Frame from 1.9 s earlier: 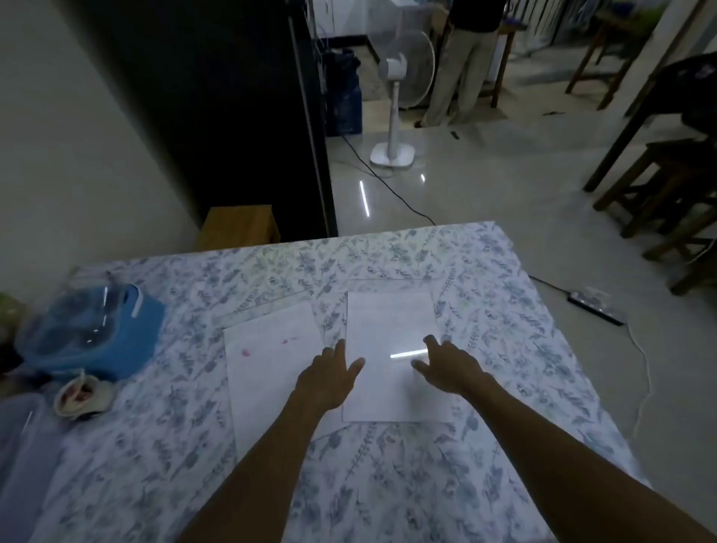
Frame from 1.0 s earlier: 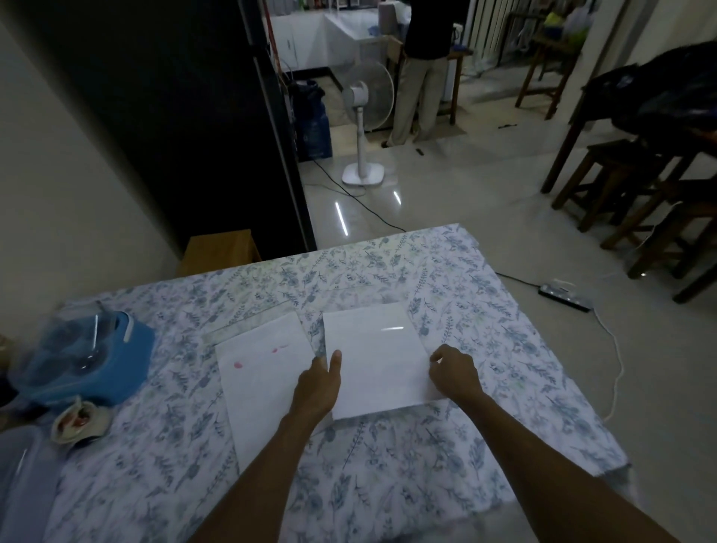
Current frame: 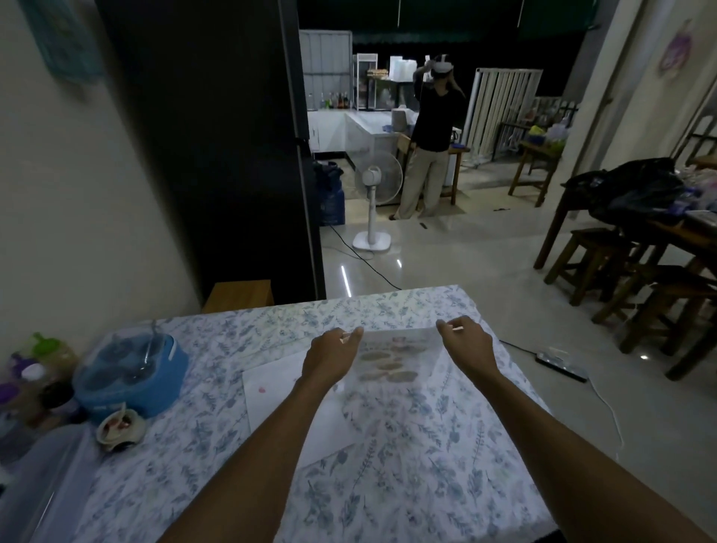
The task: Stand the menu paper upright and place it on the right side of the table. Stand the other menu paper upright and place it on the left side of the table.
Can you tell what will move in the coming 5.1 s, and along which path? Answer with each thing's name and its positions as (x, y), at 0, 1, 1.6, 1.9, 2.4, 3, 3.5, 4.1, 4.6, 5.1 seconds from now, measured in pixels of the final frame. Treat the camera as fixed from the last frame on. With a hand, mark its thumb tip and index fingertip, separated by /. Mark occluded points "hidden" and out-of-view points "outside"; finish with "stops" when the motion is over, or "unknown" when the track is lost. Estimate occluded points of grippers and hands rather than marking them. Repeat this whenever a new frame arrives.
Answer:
Thai food menu in clear stand: (392, 360) (385, 331) stops
Chinese food menu in clear stand: (294, 410) (294, 410) (294, 410) (294, 410) (294, 410) (294, 410) (268, 455) (262, 387) (264, 354) (265, 351)
left hand: (361, 321)/(351, 343) (357, 294)/(344, 301) (321, 333)/(304, 325) (265, 395)/(250, 386) (250, 446)/(234, 438) (260, 447)/(252, 436) (220, 488)/(208, 474) (208, 375)/(198, 375) (213, 321)/(210, 306) (229, 328)/(211, 301)
right hand: (441, 315)/(445, 326) (419, 285)/(423, 296) (398, 328)/(406, 313) (325, 389)/(334, 368) (321, 436)/(329, 409) (338, 427)/(342, 415) (331, 474)/(330, 460) (287, 354)/(304, 357) (294, 304)/(298, 304) (294, 304)/(299, 309)

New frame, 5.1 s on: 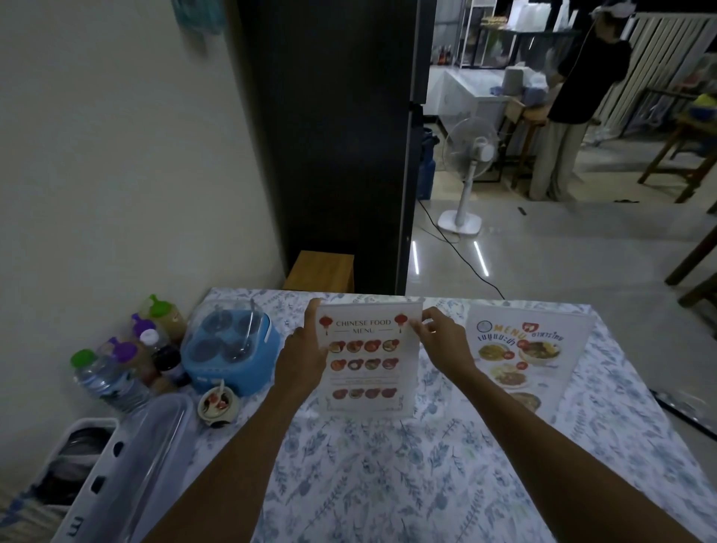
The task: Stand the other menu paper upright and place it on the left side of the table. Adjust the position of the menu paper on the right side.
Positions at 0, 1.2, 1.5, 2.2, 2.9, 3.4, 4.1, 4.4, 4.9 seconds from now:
Thai food menu in clear stand: (520, 363) (520, 363) (520, 363) (520, 363) (520, 363) (539, 336) (593, 282) (576, 272) (572, 271)
left hand: (339, 336)/(322, 301) (325, 344)/(315, 317) (366, 368)/(355, 362) (480, 388)/(459, 367) (469, 386)/(453, 380) (491, 349)/(481, 350) (555, 296)/(543, 300) (547, 288)/(536, 294) (542, 289)/(532, 294)
right hand: (413, 319)/(416, 323) (435, 342)/(435, 342) (472, 367)/(470, 365) (595, 409)/(591, 410) (552, 409)/(556, 398) (589, 376)/(588, 374) (639, 314)/(636, 314) (616, 300)/(612, 300) (611, 298)/(610, 301)

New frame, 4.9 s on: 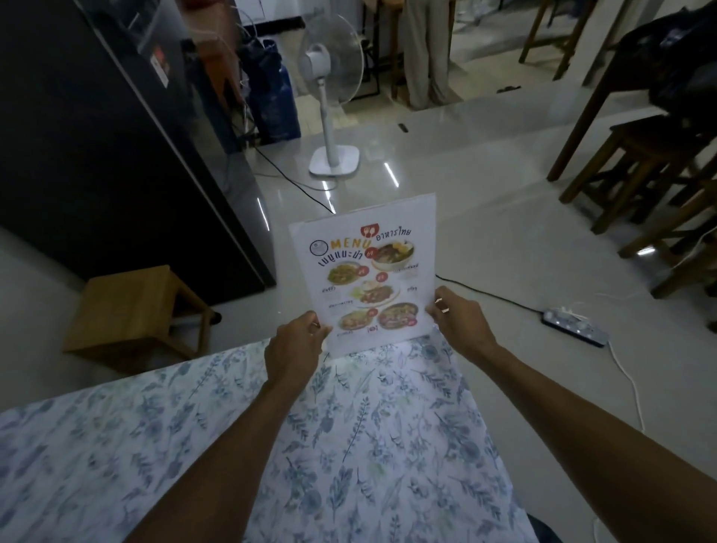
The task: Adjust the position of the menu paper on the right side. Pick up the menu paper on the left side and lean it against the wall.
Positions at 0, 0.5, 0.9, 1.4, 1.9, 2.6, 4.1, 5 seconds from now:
left hand: (329, 323)/(318, 337) (329, 327)/(311, 318) (297, 377)/(278, 361) outside outside outside outside outside
right hand: (431, 306)/(434, 307) (431, 320)/(440, 307) (416, 362)/(428, 337) outside outside outside outside outside

